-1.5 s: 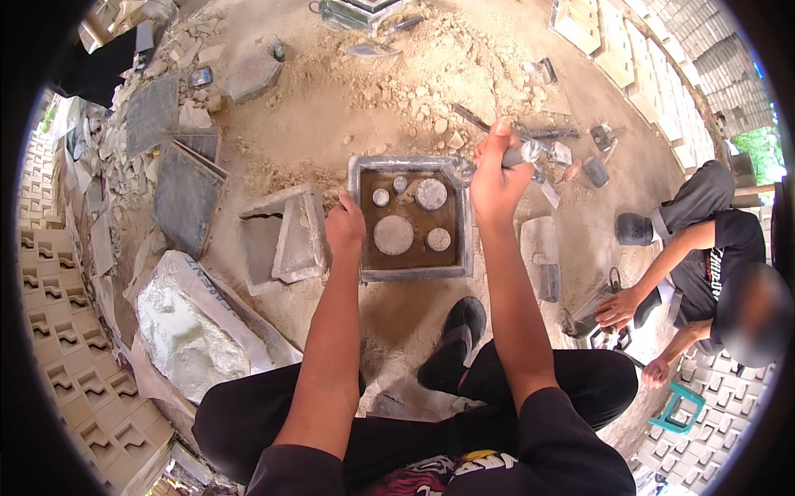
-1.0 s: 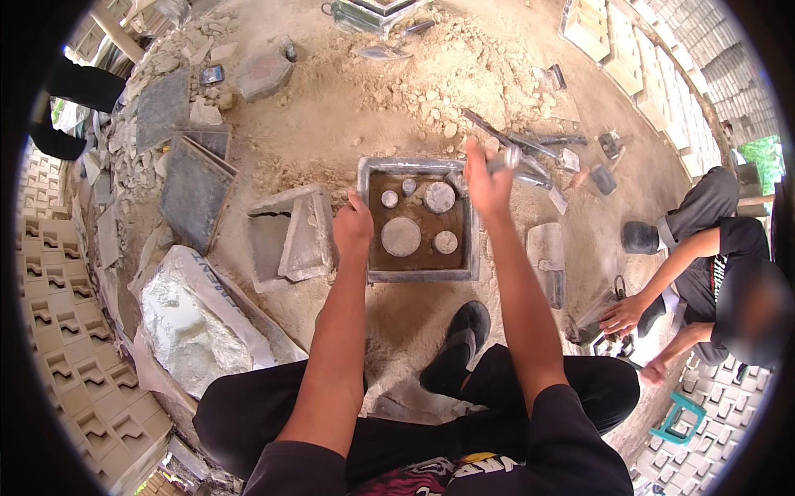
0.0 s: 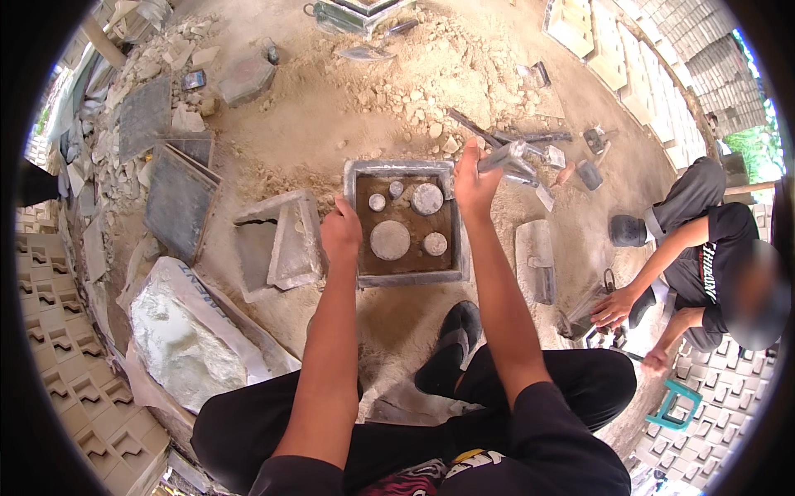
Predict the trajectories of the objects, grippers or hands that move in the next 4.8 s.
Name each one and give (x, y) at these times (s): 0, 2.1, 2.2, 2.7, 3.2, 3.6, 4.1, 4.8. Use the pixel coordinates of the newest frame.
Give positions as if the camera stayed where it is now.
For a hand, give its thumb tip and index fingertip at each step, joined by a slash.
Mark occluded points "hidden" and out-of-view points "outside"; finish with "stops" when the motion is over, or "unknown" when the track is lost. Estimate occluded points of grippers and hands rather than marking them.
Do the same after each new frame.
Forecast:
metal hand tamper: (482, 166) (487, 167) (488, 165) (500, 205) (477, 197) (445, 181) (458, 167) (436, 170)
left hand: (339, 198)/(347, 216) (336, 197)/(341, 216) (334, 198)/(340, 218) (337, 196)/(345, 215) (340, 194)/(337, 205) (443, 200)/(424, 166) (494, 146)/(475, 175) (456, 130)/(448, 167)
right hand: (475, 136)/(464, 163) (476, 151)/(468, 166) (483, 143)/(470, 163) (506, 169)/(486, 194) (474, 170)/(464, 194) (436, 183)/(465, 178) (560, 283)/(581, 252) (595, 344)/(603, 302)

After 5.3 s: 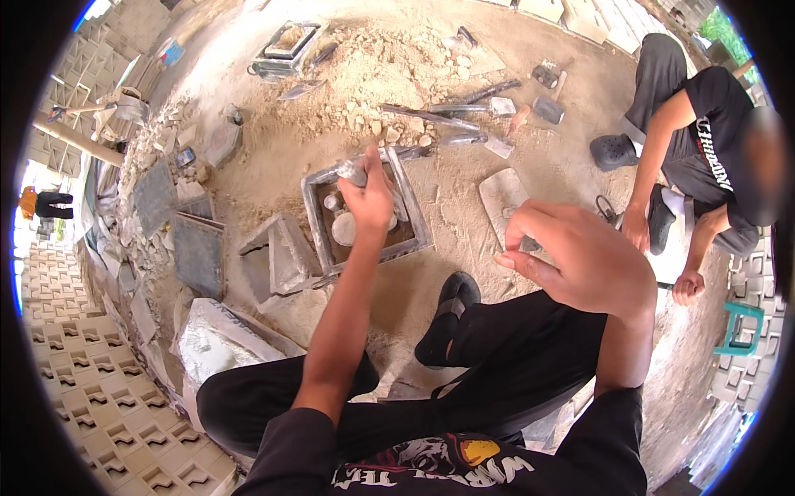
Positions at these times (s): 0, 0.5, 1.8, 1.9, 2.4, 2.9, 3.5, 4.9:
metal hand tamper: (365, 188) (367, 213) (350, 220) (341, 217) (336, 229) (296, 248) (324, 232) (309, 234)
left hand: (372, 152)/(380, 182) (378, 179)/(381, 203) (372, 194)/(367, 221) (366, 199)/(363, 225) (359, 208)/(357, 236) (314, 219)/(315, 247) (348, 215)/(345, 236) (324, 203)/(323, 227)
right hand: (507, 263)/(523, 244) (512, 253)/(521, 220) (527, 243)/(536, 223) (519, 238)/(530, 220) (509, 260)/(516, 233) (484, 273)/(494, 242) (478, 274)/(488, 243) (474, 257)/(479, 235)

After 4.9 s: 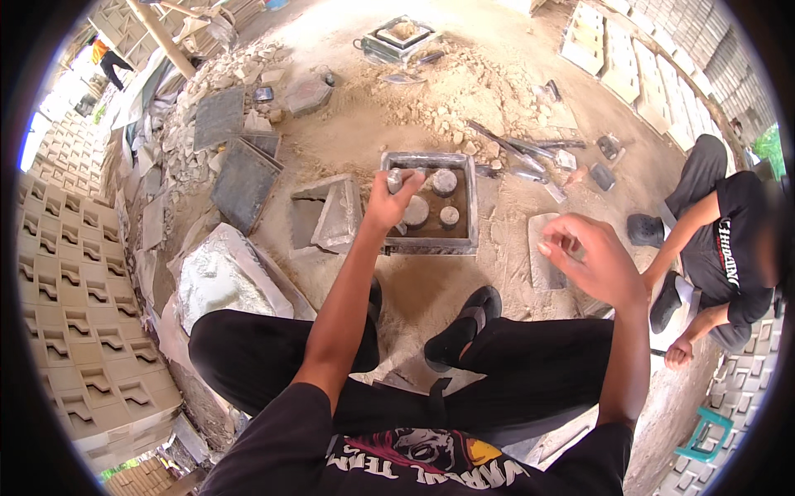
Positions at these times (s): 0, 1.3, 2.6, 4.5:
metal hand tamper: (395, 195) (380, 196) (412, 184) (393, 183)
left hand: (420, 174)/(410, 193) (406, 179)/(397, 201) (359, 272)/(343, 235) (315, 253)/(310, 215)
right hand: (548, 247)/(555, 233) (542, 259)/(552, 246) (398, 156)/(399, 180) (383, 163)/(385, 186)

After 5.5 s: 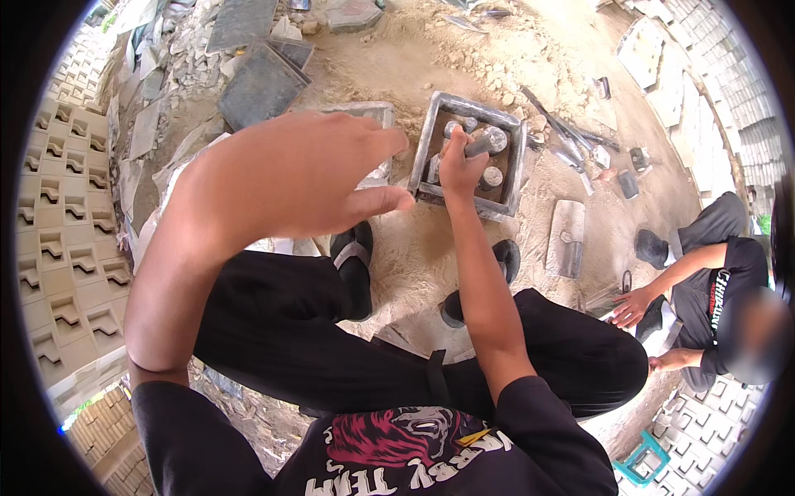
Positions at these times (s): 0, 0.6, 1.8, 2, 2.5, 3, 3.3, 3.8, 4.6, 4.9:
metal hand tamper: (463, 153) (474, 145) (466, 115) (475, 112) (484, 110) (465, 113) (475, 100) (472, 82) (486, 81) (490, 75)
left hand: (397, 200)/(386, 145) (386, 210)/(379, 156) (406, 139)/(415, 158) (399, 140)/(408, 158) (401, 142)/(406, 161) stops
right hand: (462, 121)/(452, 144) (470, 113)/(457, 141) (460, 86)/(459, 118) (463, 84)/(464, 117) (465, 83)/(467, 113) (449, 91)/(453, 117) (459, 77)/(460, 105) (458, 64)/(459, 87) (488, 53)/(480, 83) (490, 43)/(481, 72)

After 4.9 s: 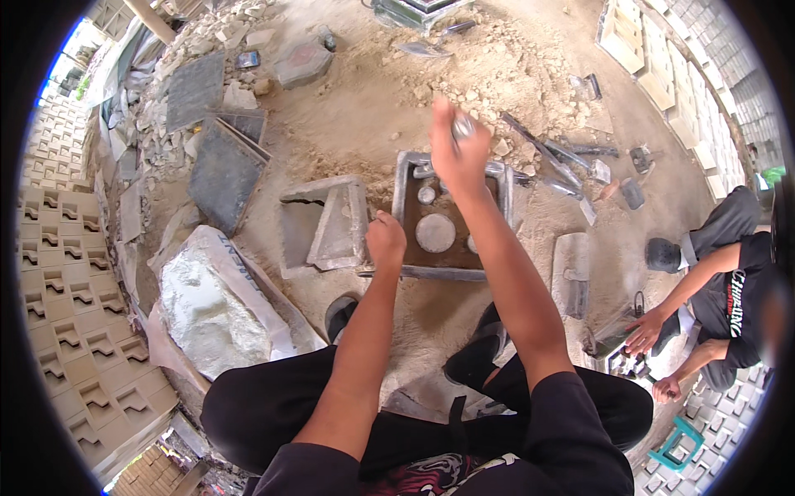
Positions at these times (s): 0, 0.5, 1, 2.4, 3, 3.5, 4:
metal hand tamper: (452, 141) (507, 154) (518, 163) (468, 142) (455, 137) (444, 143) (438, 142)
right hand: (445, 100)/(440, 137) (538, 105)/(515, 140) (530, 122)/(513, 147) (452, 101)/(463, 141) (445, 94)/(442, 137) (426, 111)/(432, 146) (423, 108)/(428, 145)

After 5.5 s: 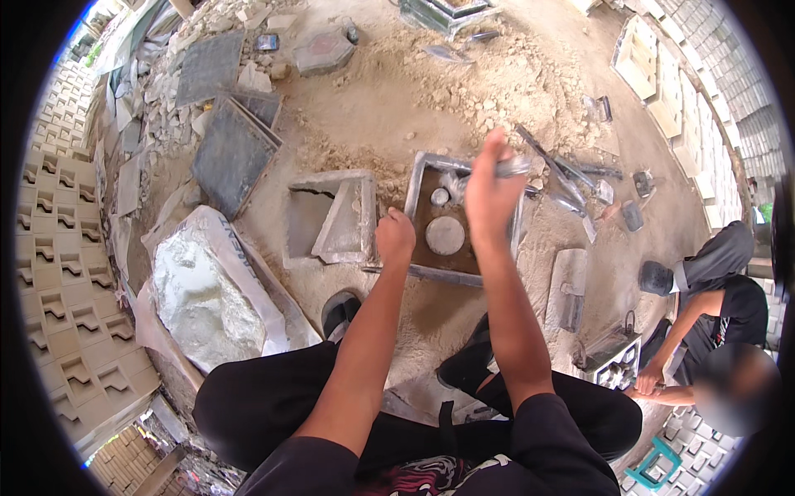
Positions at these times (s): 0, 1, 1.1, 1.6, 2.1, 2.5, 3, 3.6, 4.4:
metal hand tamper: (487, 176) (525, 228) (515, 228) (525, 225) (526, 230) (518, 232) (517, 239) (504, 233) (502, 250)
left hand: (390, 208)/(394, 225) (388, 208)/(389, 226) (391, 207)/(393, 225) (386, 207)/(387, 223) (389, 208)/(390, 224) (391, 206)/(391, 223) (387, 205)/(389, 220) (480, 173)/(452, 175) (442, 366)/(413, 294)
right hand: (489, 132)/(477, 170) (522, 193)/(511, 226) (506, 198)/(500, 226) (526, 195)/(519, 226) (518, 194)/(507, 226) (530, 197)/(509, 224) (526, 206)/(502, 234) (491, 202)/(484, 229) (490, 221)/(482, 240)

